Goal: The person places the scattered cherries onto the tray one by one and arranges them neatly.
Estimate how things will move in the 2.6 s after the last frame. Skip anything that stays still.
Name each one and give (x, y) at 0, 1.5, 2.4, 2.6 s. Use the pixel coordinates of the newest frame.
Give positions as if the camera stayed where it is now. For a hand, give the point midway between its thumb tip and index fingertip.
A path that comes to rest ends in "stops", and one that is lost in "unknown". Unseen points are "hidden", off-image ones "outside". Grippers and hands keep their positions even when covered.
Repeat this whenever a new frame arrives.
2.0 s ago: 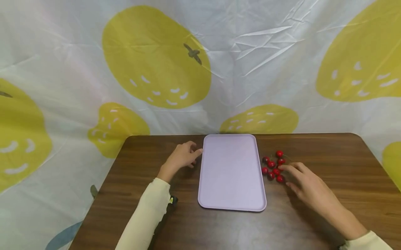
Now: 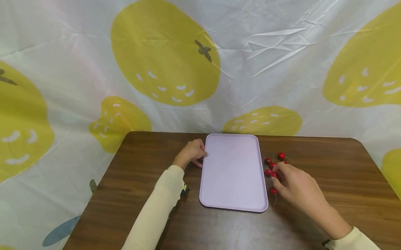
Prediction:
dark red cherry: (275, 176) (222, 142) stops
right hand: (272, 173) (222, 142) (264, 166) (271, 173)

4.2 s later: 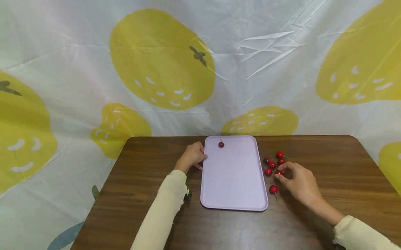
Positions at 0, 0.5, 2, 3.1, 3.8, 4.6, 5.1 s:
red cherry: (281, 172) (261, 157) (227, 144) stops
red cherry: (280, 155) (280, 155) (280, 155) hidden (283, 152) (262, 140) (237, 140)
right hand: (275, 170) (259, 154) (226, 144) (275, 149) (275, 153) (259, 141) (236, 140)

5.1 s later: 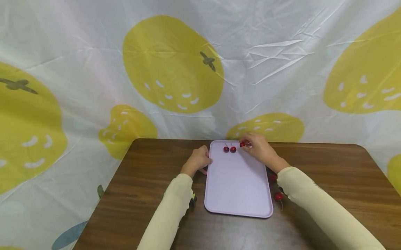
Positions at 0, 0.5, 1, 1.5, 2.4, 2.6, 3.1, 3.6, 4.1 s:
dark red cherry: (287, 170) (287, 170) (287, 170) (287, 170) (286, 169) (291, 164) (290, 149) (248, 148) (230, 155)
right hand: (241, 144) (239, 147) (241, 146) (273, 149) (282, 166) (283, 161) (280, 148) (247, 148) (230, 155)

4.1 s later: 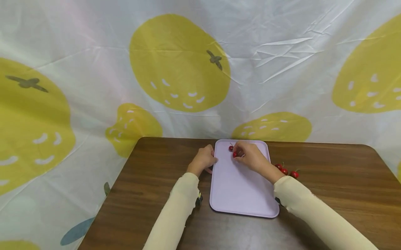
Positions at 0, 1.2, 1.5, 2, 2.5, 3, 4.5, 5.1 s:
red cherry: (294, 174) (294, 174) (294, 174) (294, 174) (294, 173) (293, 173) (242, 155) (238, 157)
right hand: (235, 154) (231, 158) (231, 158) (244, 151) (281, 158) (288, 168) (241, 155) (238, 156)

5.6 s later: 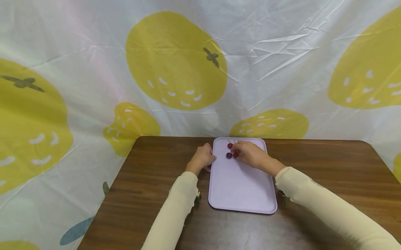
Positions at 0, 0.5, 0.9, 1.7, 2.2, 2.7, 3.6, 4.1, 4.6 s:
red cherry: (281, 168) (281, 168) (281, 168) (281, 167) (284, 165) (261, 158) (244, 158) stops
right hand: (236, 153) (252, 151) (277, 159) (280, 166) (281, 163) (260, 158) (244, 157) (245, 154) (272, 159)

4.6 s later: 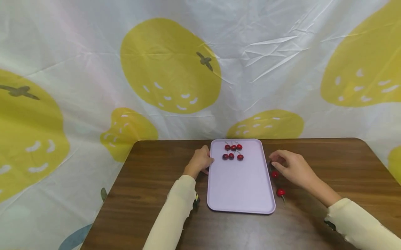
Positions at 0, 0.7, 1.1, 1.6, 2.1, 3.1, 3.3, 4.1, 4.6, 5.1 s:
red cherry: hidden (275, 176) (270, 169) (240, 170) (228, 170) (225, 167) stops
dark red cherry: (273, 164) (273, 164) (273, 164) (273, 164) (273, 164) (273, 164) (273, 164) (274, 162) (275, 161) (261, 157)
right hand: (269, 159) (272, 173) (267, 169) (240, 168) (229, 169) (229, 162) (238, 159) (270, 157) (269, 159) (258, 156)

